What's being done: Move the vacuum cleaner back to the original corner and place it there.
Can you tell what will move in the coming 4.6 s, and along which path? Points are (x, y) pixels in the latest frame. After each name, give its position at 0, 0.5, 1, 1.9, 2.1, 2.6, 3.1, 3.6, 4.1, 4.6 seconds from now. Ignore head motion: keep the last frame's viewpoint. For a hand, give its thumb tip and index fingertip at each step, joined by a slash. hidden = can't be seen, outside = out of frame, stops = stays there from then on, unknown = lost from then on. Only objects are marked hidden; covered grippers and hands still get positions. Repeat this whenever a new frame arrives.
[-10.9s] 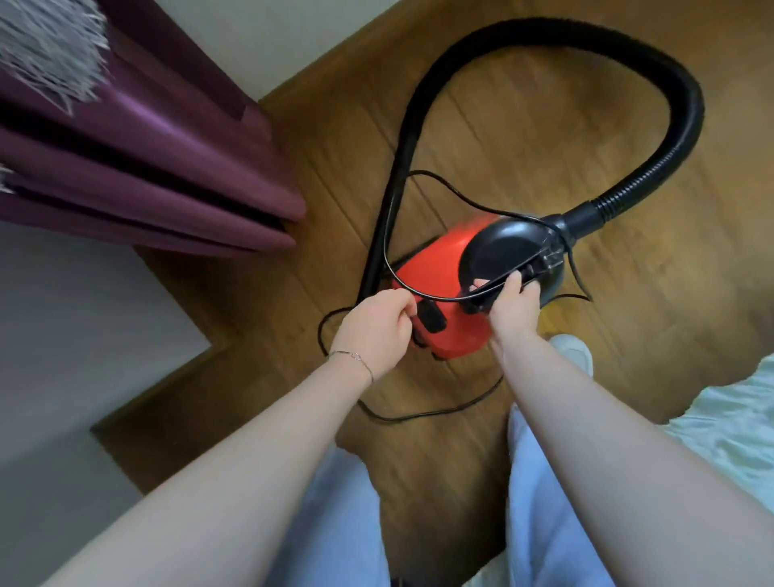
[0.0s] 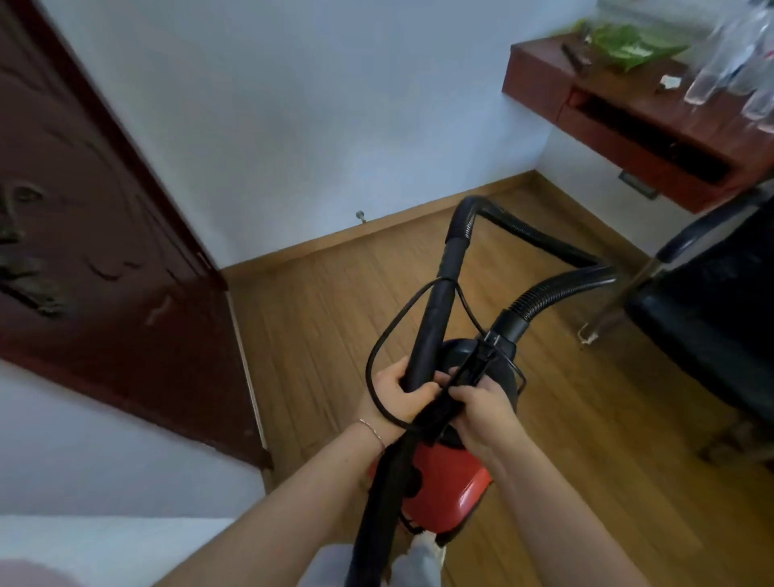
red and black vacuum cleaner with hose: (450, 438) (466, 275) (427, 179) (414, 169) (412, 187) (392, 225) (383, 250) (378, 252) stops
right hand: (446, 395)/(446, 374) (459, 248)/(456, 232) (426, 171)/(422, 159) (421, 175)/(414, 167) (417, 191)/(411, 184) (398, 228)/(394, 220) (388, 249)/(386, 242) (379, 248)/(379, 240) (376, 243)/(376, 237) (376, 239)/(375, 235)

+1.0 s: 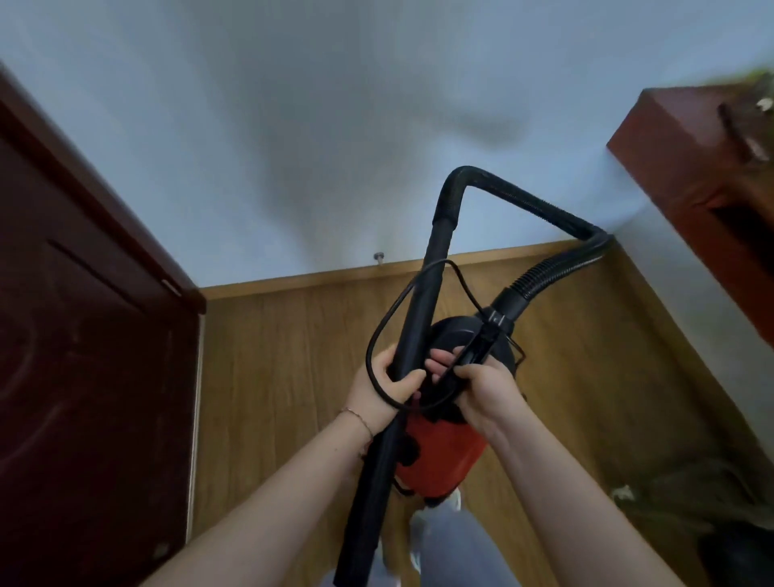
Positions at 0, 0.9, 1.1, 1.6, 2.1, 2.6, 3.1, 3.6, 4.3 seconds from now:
red and black vacuum cleaner with hose: (447, 405) (448, 277) (440, 294) (405, 316) (390, 329) (384, 324) (381, 315) (382, 313) (386, 297)
left hand: (422, 369)/(413, 347) (394, 292)/(374, 275) (392, 308)/(375, 295) (385, 320)/(375, 309) (379, 338)/(370, 327) (361, 330)/(356, 317) (351, 325)/(347, 316) (348, 321)/(345, 311) (362, 306)/(356, 286)
right hand: (453, 373)/(451, 350) (457, 284)/(451, 269) (446, 299)/(441, 286) (412, 320)/(409, 308) (397, 328)/(396, 317) (387, 319)/(389, 309) (386, 310)/(387, 303) (387, 304)/(387, 299) (390, 289)/(391, 289)

